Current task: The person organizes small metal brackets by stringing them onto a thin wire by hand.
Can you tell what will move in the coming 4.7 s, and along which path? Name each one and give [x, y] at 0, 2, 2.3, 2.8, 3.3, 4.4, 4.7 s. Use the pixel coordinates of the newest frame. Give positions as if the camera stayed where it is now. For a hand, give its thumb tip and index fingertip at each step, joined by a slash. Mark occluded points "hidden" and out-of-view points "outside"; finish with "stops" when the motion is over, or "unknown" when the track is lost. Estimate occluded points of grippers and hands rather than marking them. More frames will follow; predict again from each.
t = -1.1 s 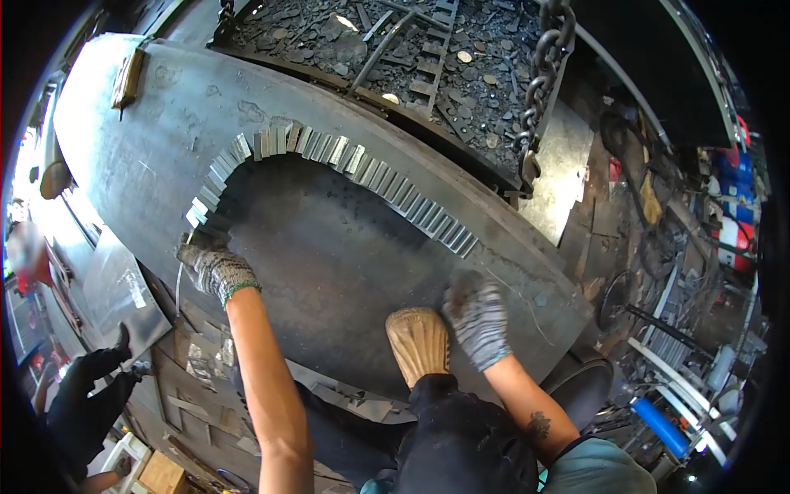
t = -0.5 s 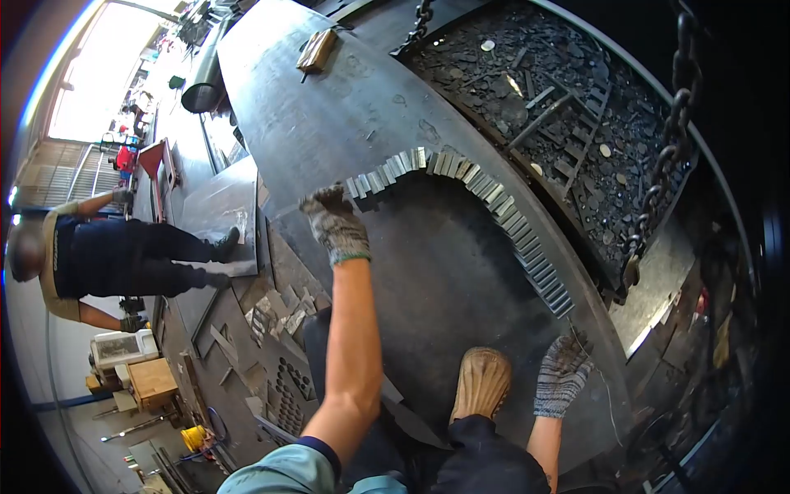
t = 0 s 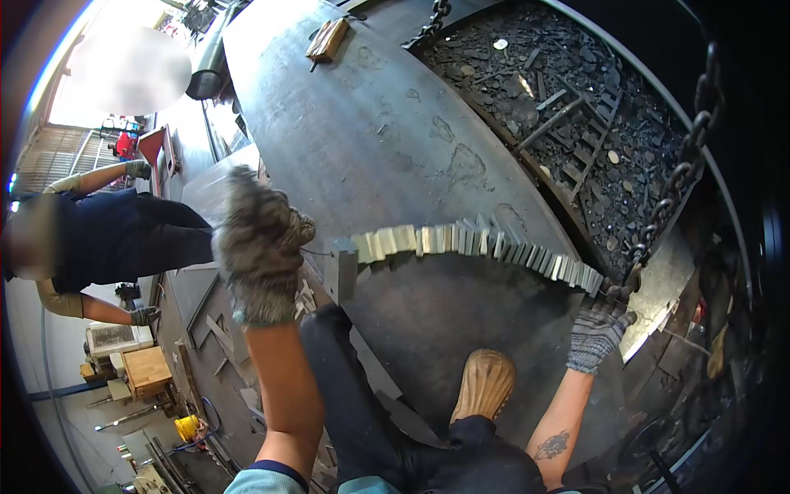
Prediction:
metal brackets strung on wire: [463, 240] [426, 337] [445, 333] [462, 334] [484, 312] [496, 309] [500, 317]
left hand: [238, 171]/[259, 209] [295, 355]/[308, 350] [314, 370]/[330, 379] [351, 248]/[370, 266] [535, 266]/[541, 268] [541, 218]/[550, 231] [471, 221]/[501, 235]
right hand: [629, 315]/[623, 290] [637, 289]/[616, 278] [642, 291]/[620, 300] [616, 330]/[598, 346] [553, 269]/[545, 279] [551, 265]/[539, 272] [588, 244]/[554, 249]

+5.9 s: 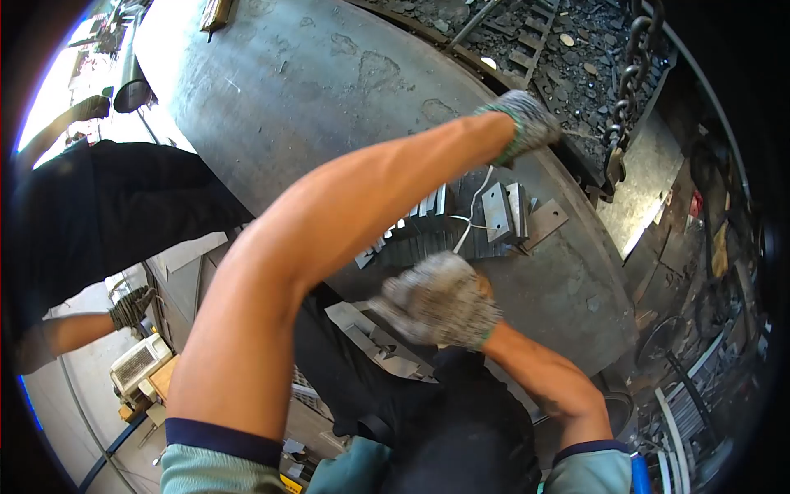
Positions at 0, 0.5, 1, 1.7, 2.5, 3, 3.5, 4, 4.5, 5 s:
metal brackets strung on wire: [442, 227] [447, 238] [415, 241] [443, 235] [406, 240] [420, 228] [433, 232] [405, 221] [383, 217] [382, 218]
left hand: [545, 157]/[545, 134] [584, 202]/[575, 183] [563, 271]/[567, 256] [543, 138]/[527, 158] [575, 249]/[574, 221] [450, 312]/[434, 306] [418, 229]/[406, 225] [409, 224]/[416, 224] [396, 241]/[411, 263] [372, 272]/[384, 266]
right hand: [387, 303]/[405, 288] [366, 162]/[378, 182] [352, 192]/[364, 208] [404, 313]/[406, 293] [365, 197]/[381, 215] [484, 125]/[478, 142] [478, 305]/[475, 299] [491, 310]/[459, 284] [450, 234]/[464, 182] [422, 231]/[455, 214]

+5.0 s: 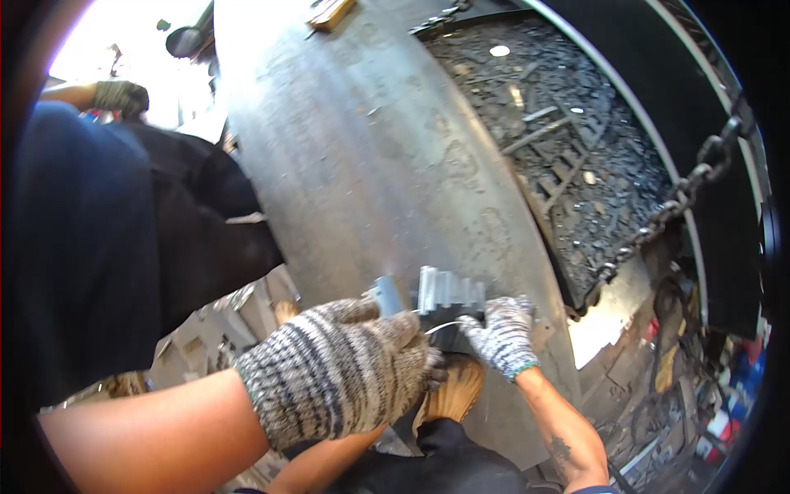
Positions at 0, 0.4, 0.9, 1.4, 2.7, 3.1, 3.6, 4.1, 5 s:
metal brackets strung on wire: [438, 300] [388, 278] [367, 227] [367, 227] [367, 227] [367, 227] [367, 227] hidden hidden
orange crane remote control: [330, 12] [330, 12] [330, 12] [330, 12] [330, 12] [330, 12] [333, 10] [284, 232] hidden
left hand: [386, 340]/[396, 338] [402, 330]/[409, 327] [430, 361]/[429, 362] [529, 224]/[521, 208] [469, 201]/[457, 188] [366, 32]/[344, 34] [333, 20]/[308, 20] [244, 231]/[276, 190] [83, 458]/[95, 433]
right hand: [461, 320]/[487, 312] [398, 281]/[426, 270] [390, 210]/[397, 202] [479, 180]/[478, 171] [458, 151]/[463, 145] [463, 103]/[469, 95] [448, 108]/[462, 94] [384, 129]/[395, 120] unknown

